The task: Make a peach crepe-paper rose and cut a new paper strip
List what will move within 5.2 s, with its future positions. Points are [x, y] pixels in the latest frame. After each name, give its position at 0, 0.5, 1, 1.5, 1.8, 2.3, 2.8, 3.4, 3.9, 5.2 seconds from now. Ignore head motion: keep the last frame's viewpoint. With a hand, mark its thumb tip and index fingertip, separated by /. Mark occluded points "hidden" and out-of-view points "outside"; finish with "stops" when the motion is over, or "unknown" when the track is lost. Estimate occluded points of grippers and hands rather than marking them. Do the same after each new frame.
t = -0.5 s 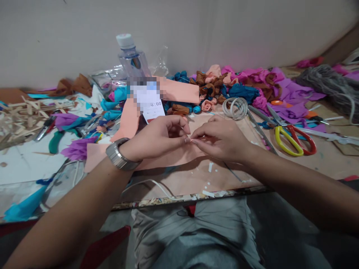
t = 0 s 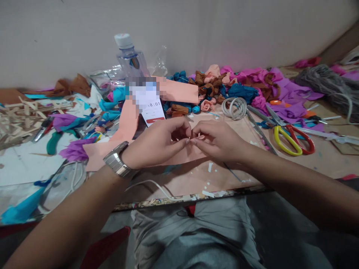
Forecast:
left hand: [190, 141]/[190, 140] [189, 140]/[190, 140] [186, 142]/[192, 143] [185, 142]/[191, 141] [191, 142]/[192, 142] [191, 142]/[191, 141] [188, 143]/[191, 142] [192, 138]/[187, 140] [190, 141]/[187, 145] [182, 138]/[182, 143]
right hand: [193, 142]/[192, 141] [195, 141]/[192, 140] [199, 141]/[194, 145] [197, 139]/[195, 143] [197, 139]/[193, 145] [195, 138]/[196, 144] [195, 142]/[193, 145] [195, 135]/[195, 137] [193, 138]/[194, 141] [203, 132]/[201, 134]

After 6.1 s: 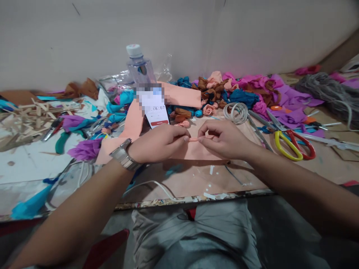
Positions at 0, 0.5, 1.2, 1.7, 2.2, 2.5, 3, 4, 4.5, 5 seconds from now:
long peach crepe-paper strip with a twisted edge: [166, 154] [168, 149] [171, 140] [167, 141] [161, 145] [165, 143] [168, 152] [162, 155] stops
left hand: [188, 139]/[189, 146] [182, 139]/[182, 136] [161, 133]/[168, 133] [139, 138]/[142, 139] [103, 138]/[106, 140] [190, 131]/[193, 132] [197, 138]/[192, 143] [200, 141]/[191, 149] [198, 143]/[191, 150] [199, 142]/[192, 152]
right hand: [201, 139]/[200, 141] [204, 135]/[203, 135] [210, 126]/[208, 128] [209, 127]/[207, 129] [205, 130]/[205, 133] [204, 131]/[202, 133] [202, 138]/[200, 140] [198, 139]/[197, 142] stops

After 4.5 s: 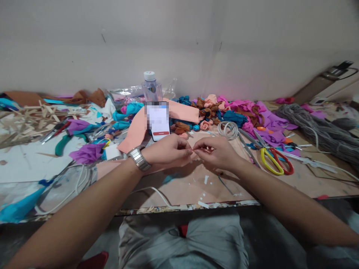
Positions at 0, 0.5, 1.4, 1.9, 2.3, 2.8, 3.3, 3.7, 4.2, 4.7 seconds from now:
left hand: [196, 153]/[189, 159] [197, 152]/[190, 161] [196, 152]/[188, 159] [194, 146]/[191, 157] [195, 148]/[190, 157] [194, 147]/[189, 157] [192, 150]/[191, 156] [181, 149]/[179, 156] [190, 149]/[187, 154] [192, 149]/[186, 156]

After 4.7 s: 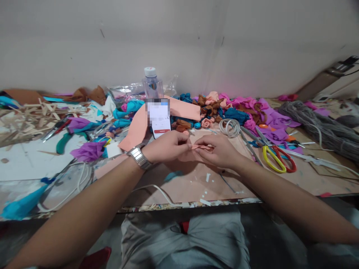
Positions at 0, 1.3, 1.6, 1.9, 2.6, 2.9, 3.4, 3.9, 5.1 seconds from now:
long peach crepe-paper strip with a twisted edge: [159, 159] [161, 160] [161, 160] [161, 160] [161, 157] [162, 156] [162, 157] [158, 163] [158, 172]
left hand: [193, 146]/[187, 153] [197, 146]/[190, 154] [196, 145]/[190, 154] [199, 150]/[194, 149] [191, 141]/[185, 150] [188, 140]/[182, 147] [159, 146]/[154, 148] [136, 137]/[131, 142] [194, 152]/[186, 158]
right hand: [198, 149]/[194, 148] [197, 146]/[192, 146] [197, 146]/[193, 145] [198, 145]/[194, 143] [199, 144]/[196, 146] [201, 144]/[199, 147] [202, 145]/[201, 150] [199, 150]/[198, 154] [196, 154]/[194, 155]

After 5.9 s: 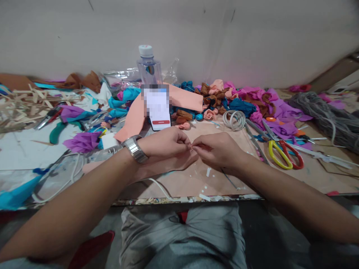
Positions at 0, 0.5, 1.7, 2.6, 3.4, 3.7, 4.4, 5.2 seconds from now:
long peach crepe-paper strip with a twisted edge: [157, 164] [157, 164] [157, 161] [157, 162] [160, 163] [161, 158] [163, 157] [163, 161]
left hand: [190, 148]/[189, 153] [188, 145]/[188, 150] [188, 144]/[187, 149] [190, 141]/[188, 148] [192, 144]/[190, 148] [194, 144]/[190, 149] [191, 141]/[190, 145] [189, 142]/[184, 146]
right hand: [196, 149]/[191, 147] [195, 148]/[192, 147] [196, 147]/[192, 147] [196, 143]/[192, 142] [194, 143]/[195, 145] [197, 144]/[196, 146] [196, 138]/[196, 141] [203, 137]/[201, 141]

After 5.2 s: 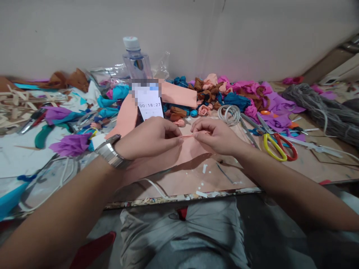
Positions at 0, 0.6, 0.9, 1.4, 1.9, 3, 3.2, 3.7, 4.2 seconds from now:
long peach crepe-paper strip with a twisted edge: [157, 161] [153, 164] [152, 164] [152, 166] [151, 166] [151, 165] [151, 164] [152, 164] [154, 160]
left hand: [183, 140]/[178, 144] [188, 144]/[181, 150] [188, 144]/[182, 151] [177, 144]/[179, 151] [183, 144]/[181, 152] [182, 142]/[181, 150] [183, 142]/[182, 148] [185, 141]/[184, 146] [187, 140]/[183, 144]
right hand: [197, 134]/[196, 138] [190, 141]/[188, 143] [191, 143]/[187, 143] [190, 144]/[187, 144] [190, 147]/[187, 145] [189, 145]/[186, 144] [189, 144]/[185, 143] [189, 140]/[187, 141] [192, 140]/[190, 143]

